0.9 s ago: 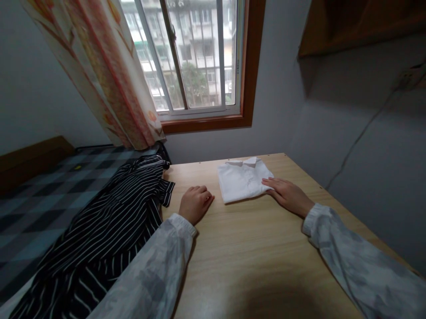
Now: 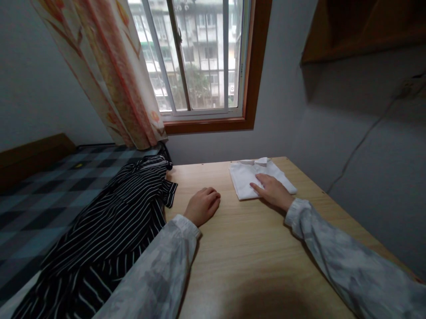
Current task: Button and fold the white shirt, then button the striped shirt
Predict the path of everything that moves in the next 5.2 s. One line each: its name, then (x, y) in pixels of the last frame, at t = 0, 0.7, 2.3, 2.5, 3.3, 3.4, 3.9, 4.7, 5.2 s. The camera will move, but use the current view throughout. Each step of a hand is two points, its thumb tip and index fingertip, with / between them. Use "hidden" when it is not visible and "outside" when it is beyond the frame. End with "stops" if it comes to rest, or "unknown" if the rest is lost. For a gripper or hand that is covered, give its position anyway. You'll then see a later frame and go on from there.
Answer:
folded white shirt: (260, 177) (275, 167) (282, 167) stops
black shirt with white stripes: (114, 230) (114, 230) (114, 230) (114, 230) (114, 230) (131, 226) (205, 221) (210, 218) (211, 216)
left hand: (220, 200)/(221, 200) (219, 200)/(220, 199) (217, 203)/(216, 201) (206, 193)/(200, 191) (130, 177)/(129, 176) (144, 172)/(142, 171) (225, 175)/(226, 176) (227, 195)/(214, 194) (215, 183)/(206, 193)
right hand: (251, 186)/(253, 177) (265, 175)/(268, 165) (247, 206)/(240, 191) (247, 206)/(240, 191) (247, 206)/(240, 191) (247, 206)/(240, 191) (248, 202)/(244, 187) (245, 182)/(244, 182) (248, 176)/(250, 179)

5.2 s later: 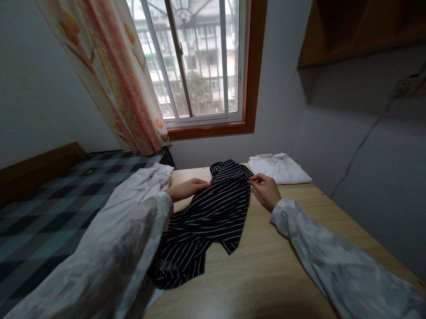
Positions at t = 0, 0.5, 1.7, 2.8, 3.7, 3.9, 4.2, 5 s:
black shirt with white stripes: (210, 217) (214, 214) (219, 218) (227, 218) stops
left hand: (215, 186)/(207, 195) (199, 194)/(183, 196) (196, 195)/(190, 196) (211, 176)/(208, 179) (223, 183)/(220, 187) (224, 183)/(221, 187) (227, 187)/(224, 187) (229, 189)/(228, 190)
right hand: (247, 179)/(249, 181) (259, 175)/(260, 178) (281, 164)/(275, 160) (246, 160)/(248, 160) (228, 183)/(227, 181) stops

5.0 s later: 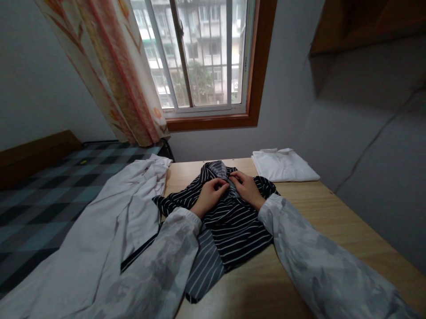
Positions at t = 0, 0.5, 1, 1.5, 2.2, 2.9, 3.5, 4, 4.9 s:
left hand: (230, 185)/(229, 186) (225, 179)/(223, 180) (224, 178)/(223, 178) (224, 179)/(224, 179) (224, 178)/(223, 179) (225, 178)/(224, 179) (226, 178)/(224, 179) (227, 180)/(224, 175) (216, 181)/(216, 177)
right hand: (230, 177)/(228, 178) (226, 178)/(228, 177) (234, 173)/(232, 172) (234, 173)/(231, 175) (234, 172)/(233, 181) (230, 175)/(232, 178) (230, 175)/(232, 181) (234, 174)/(232, 179) (223, 186)/(226, 179)

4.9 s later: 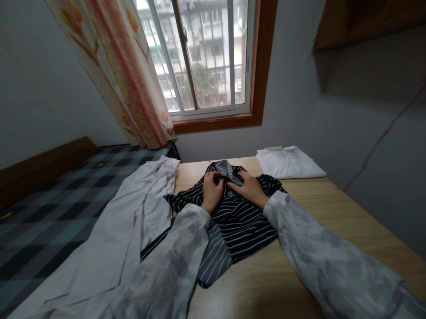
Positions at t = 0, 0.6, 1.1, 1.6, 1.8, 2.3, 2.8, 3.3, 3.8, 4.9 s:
left hand: (222, 178)/(222, 175) (218, 173)/(218, 173) (230, 178)/(229, 177) (224, 177)/(231, 176) (227, 177)/(227, 175) (229, 177)/(230, 176) stops
right hand: (229, 183)/(232, 177) (234, 175)/(235, 178) (238, 173)/(236, 174) (237, 172)/(236, 174) (237, 172)/(237, 173) (234, 177)/(230, 178) (233, 178)/(232, 178) (233, 177)/(232, 176) (232, 179)/(228, 178) (234, 176)/(231, 178)

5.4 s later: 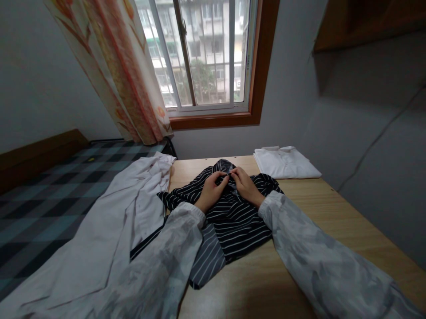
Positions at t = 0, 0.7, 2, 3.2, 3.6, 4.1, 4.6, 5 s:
left hand: (228, 177)/(229, 177) (218, 169)/(221, 170) unknown
right hand: (232, 174)/(230, 176) (230, 177)/(231, 170) (233, 174)/(236, 177) (228, 180)/(228, 181) (231, 177)/(232, 178) (232, 174)/(239, 184) (232, 175)/(237, 184) (230, 177)/(234, 179)

